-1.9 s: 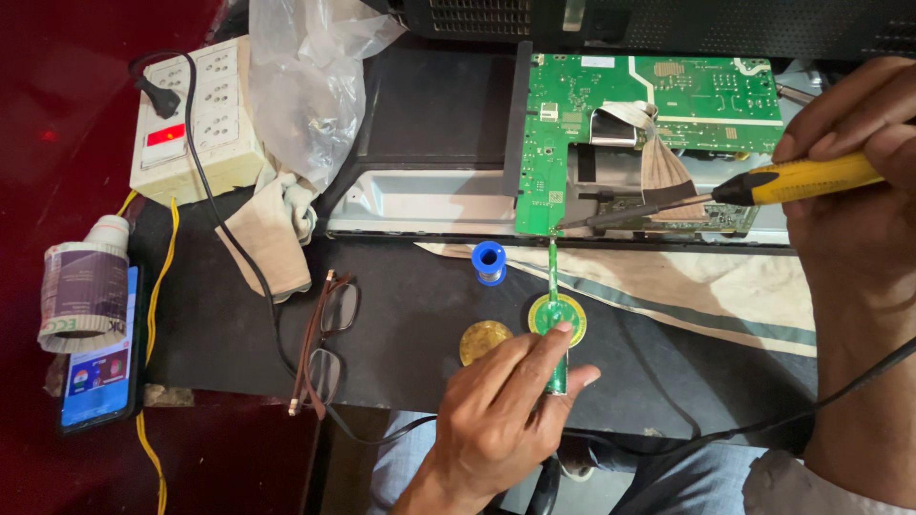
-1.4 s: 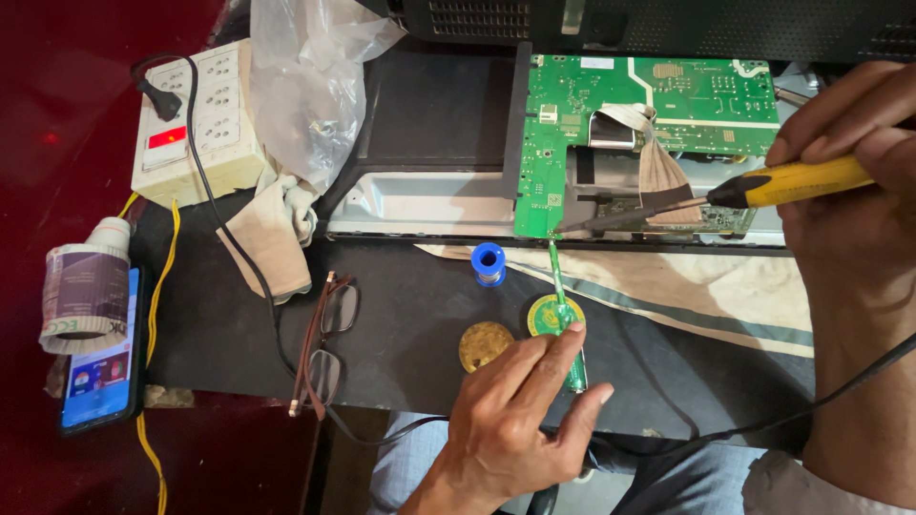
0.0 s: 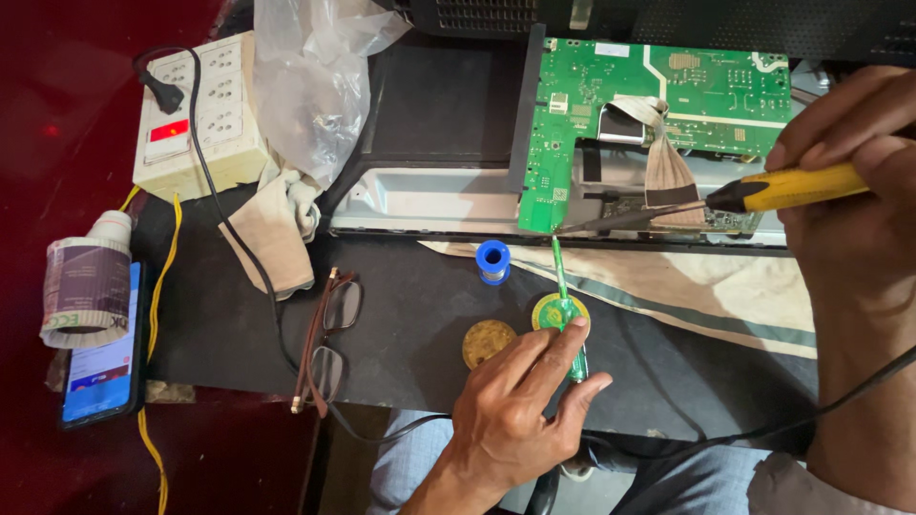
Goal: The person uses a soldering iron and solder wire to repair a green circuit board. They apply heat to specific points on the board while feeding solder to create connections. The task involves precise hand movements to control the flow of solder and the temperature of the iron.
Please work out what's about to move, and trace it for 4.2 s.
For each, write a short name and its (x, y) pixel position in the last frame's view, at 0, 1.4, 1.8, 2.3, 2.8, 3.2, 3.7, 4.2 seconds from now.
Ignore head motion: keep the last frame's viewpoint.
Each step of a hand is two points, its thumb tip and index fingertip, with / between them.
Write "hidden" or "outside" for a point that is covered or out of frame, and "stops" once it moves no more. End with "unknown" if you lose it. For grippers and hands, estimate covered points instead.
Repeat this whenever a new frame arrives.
yellow soldering iron: (773, 190) (771, 194) (770, 192) (775, 190) (780, 188) (792, 183) (806, 176) (824, 169)
left hand: (602, 383)/(581, 318) (608, 383)/(585, 323) (603, 391)/(579, 339) (598, 388)/(582, 349) (592, 385)/(580, 348) (583, 380)/(578, 343) (570, 368)/(574, 345) (560, 365)/(569, 343)
right hand: (847, 128)/(822, 169) (831, 133)/(814, 178) (821, 130)/(817, 171) (882, 138)/(827, 177) (890, 136)/(838, 179) (905, 124)/(851, 166) (878, 125)/(866, 155) (875, 116)/(872, 144)

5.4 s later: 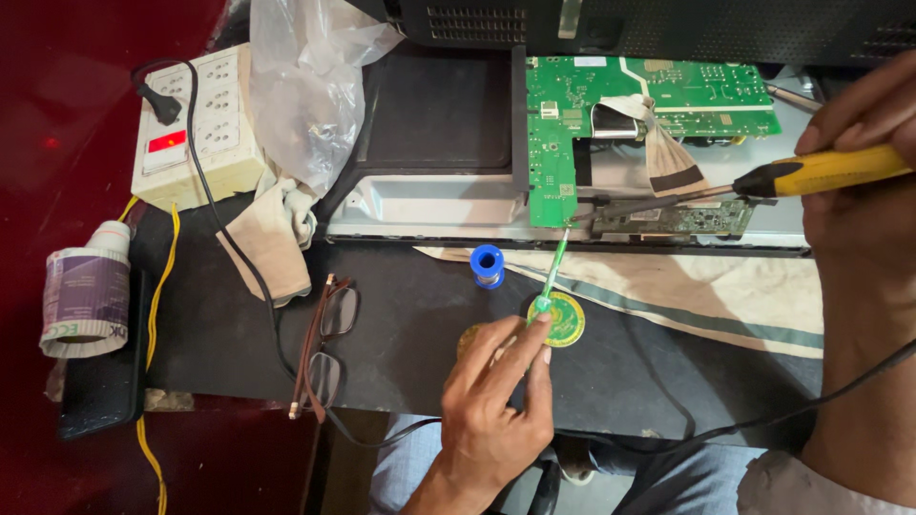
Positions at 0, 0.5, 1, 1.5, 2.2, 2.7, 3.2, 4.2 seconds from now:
yellow soldering iron: (796, 176) (792, 177) (782, 179) (789, 177) (792, 162) (778, 135) (782, 144) (778, 151)
green tester screwdriver: (544, 299) (527, 289) (516, 265) (513, 262) (517, 261) (515, 266) (518, 268) (540, 249)
left hand: (541, 353)/(544, 318) (527, 326)/(511, 293) (496, 286)/(504, 267) (495, 276)/(504, 270) (495, 274)/(505, 272) (498, 282)/(498, 282) (509, 279)/(502, 281) (523, 279)/(525, 275)
right hand: (837, 130)/(846, 151) (872, 112)/(844, 150) (890, 128)/(842, 166) (894, 120)/(839, 160) (891, 105)/(841, 148) (866, 51)/(841, 121) (872, 82)/(828, 127) (792, 84)/(855, 119)

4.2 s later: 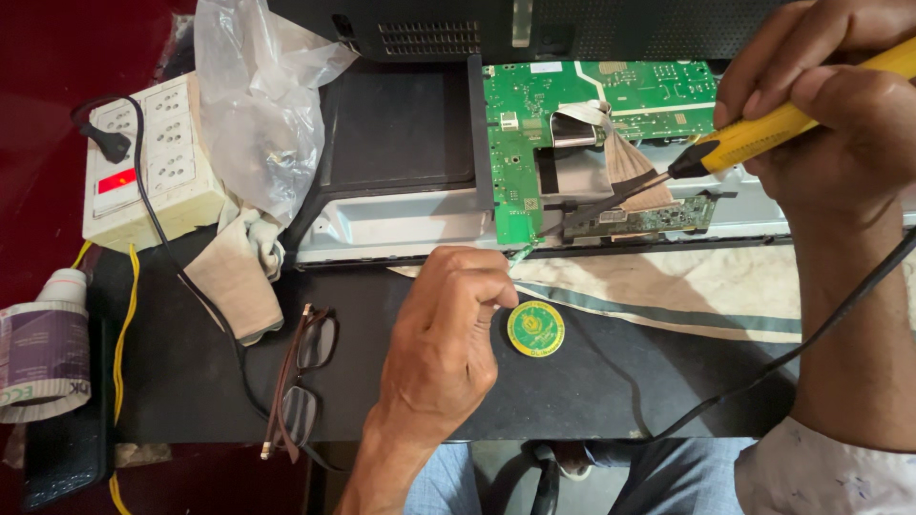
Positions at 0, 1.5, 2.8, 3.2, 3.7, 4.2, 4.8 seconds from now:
left hand: (500, 292)/(501, 289) (507, 299)/(511, 300) (510, 293)/(512, 298) (511, 293)/(514, 295) (514, 293)/(514, 296) (516, 291)/(516, 295) (524, 318)/(526, 317)
right hand: (739, 81)/(800, 112) (793, 68)/(798, 133) (802, 77)/(783, 130) (817, 80)/(777, 134) stops

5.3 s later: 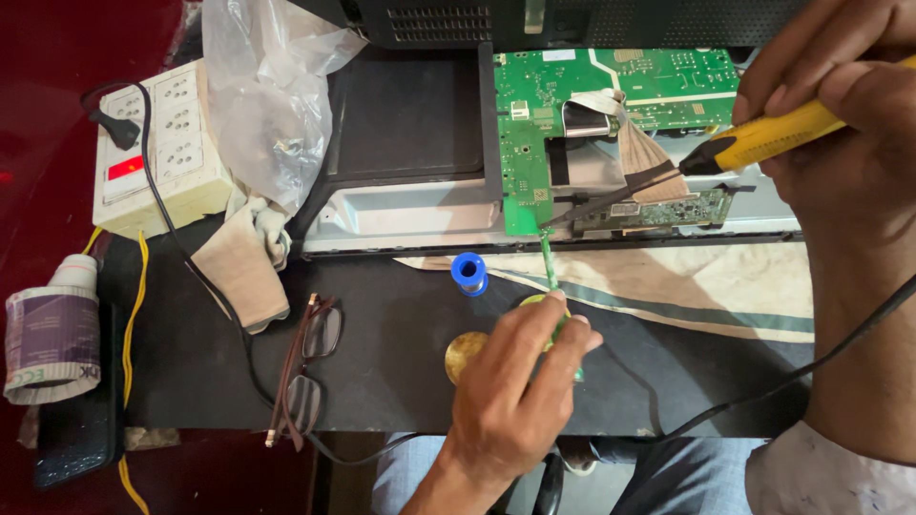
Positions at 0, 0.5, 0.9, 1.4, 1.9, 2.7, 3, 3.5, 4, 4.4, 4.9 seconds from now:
green tester screwdriver: (554, 286) (571, 293) (574, 296) (578, 295) (579, 296) (576, 295) (576, 297) (577, 296) (580, 296) (579, 295) (565, 291)
left hand: (584, 338)/(578, 319) (610, 356)/(609, 313) (644, 394)/(609, 319) (644, 391)/(618, 321) (651, 388)/(625, 320) (649, 381)/(617, 321) (649, 381)/(613, 322) (648, 382)/(620, 321) (654, 382)/(624, 319) (656, 386)/(620, 320) (634, 390)/(590, 313)
right hand: (829, 55)/(797, 128) (828, 60)/(804, 118) (854, 61)/(813, 119) (849, 64)/(807, 115) (844, 60)/(798, 115) (845, 66)/(811, 124) (831, 71)/(815, 122) (831, 67)/(806, 118) (856, 73)/(807, 119) (848, 76)/(807, 121) (831, 70)/(802, 114)

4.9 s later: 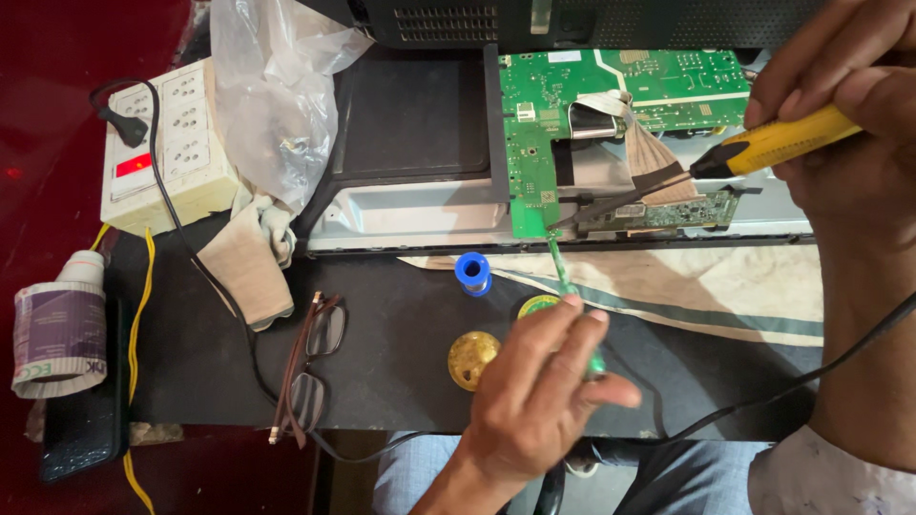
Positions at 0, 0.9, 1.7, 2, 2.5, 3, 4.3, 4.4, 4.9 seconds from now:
yellow soldering iron: (754, 147) (763, 144) (759, 149) (762, 149) (763, 146) (763, 155) (653, 288) (656, 287) (815, 170)
green tester screwdriver: (568, 292) (530, 287) (531, 288) (536, 291) (536, 288) (536, 288) (517, 292) stops
left hand: (637, 391)/(594, 314) (528, 367)/(529, 296) (530, 359)/(529, 296) (545, 369)/(536, 304) (549, 369)/(534, 303) (554, 365)/(535, 299) (529, 367)/(505, 294) stops
right hand: (839, 71)/(809, 116) (856, 61)/(821, 106) (859, 71)/(811, 117) (866, 66)/(823, 126) (864, 69)/(824, 115) (851, 86)/(811, 114) (640, 296)/(629, 298) (638, 295)/(624, 297) (860, 111)/(836, 126)

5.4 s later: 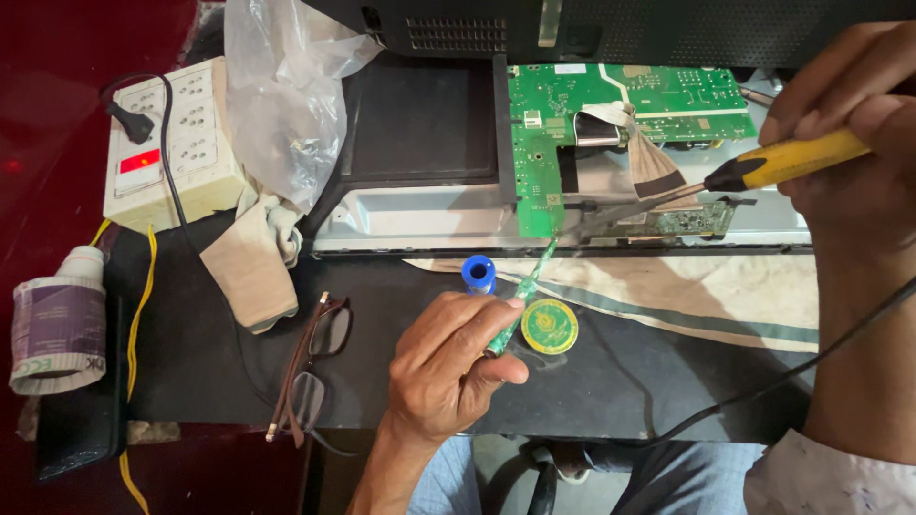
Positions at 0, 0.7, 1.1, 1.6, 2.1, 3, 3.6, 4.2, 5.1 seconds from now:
left hand: (534, 374)/(513, 302) (537, 377)/(514, 303) (540, 377)/(518, 297) (541, 378)/(522, 296) (525, 360)/(512, 292) stops
right hand: (877, 87)/(826, 134) (872, 83)/(817, 128) (865, 89)/(816, 123) (859, 92)/(813, 129) (863, 97)/(815, 133) (860, 84)/(813, 121) (865, 90)/(816, 119) (861, 93)/(811, 131) (862, 99)/(816, 134)

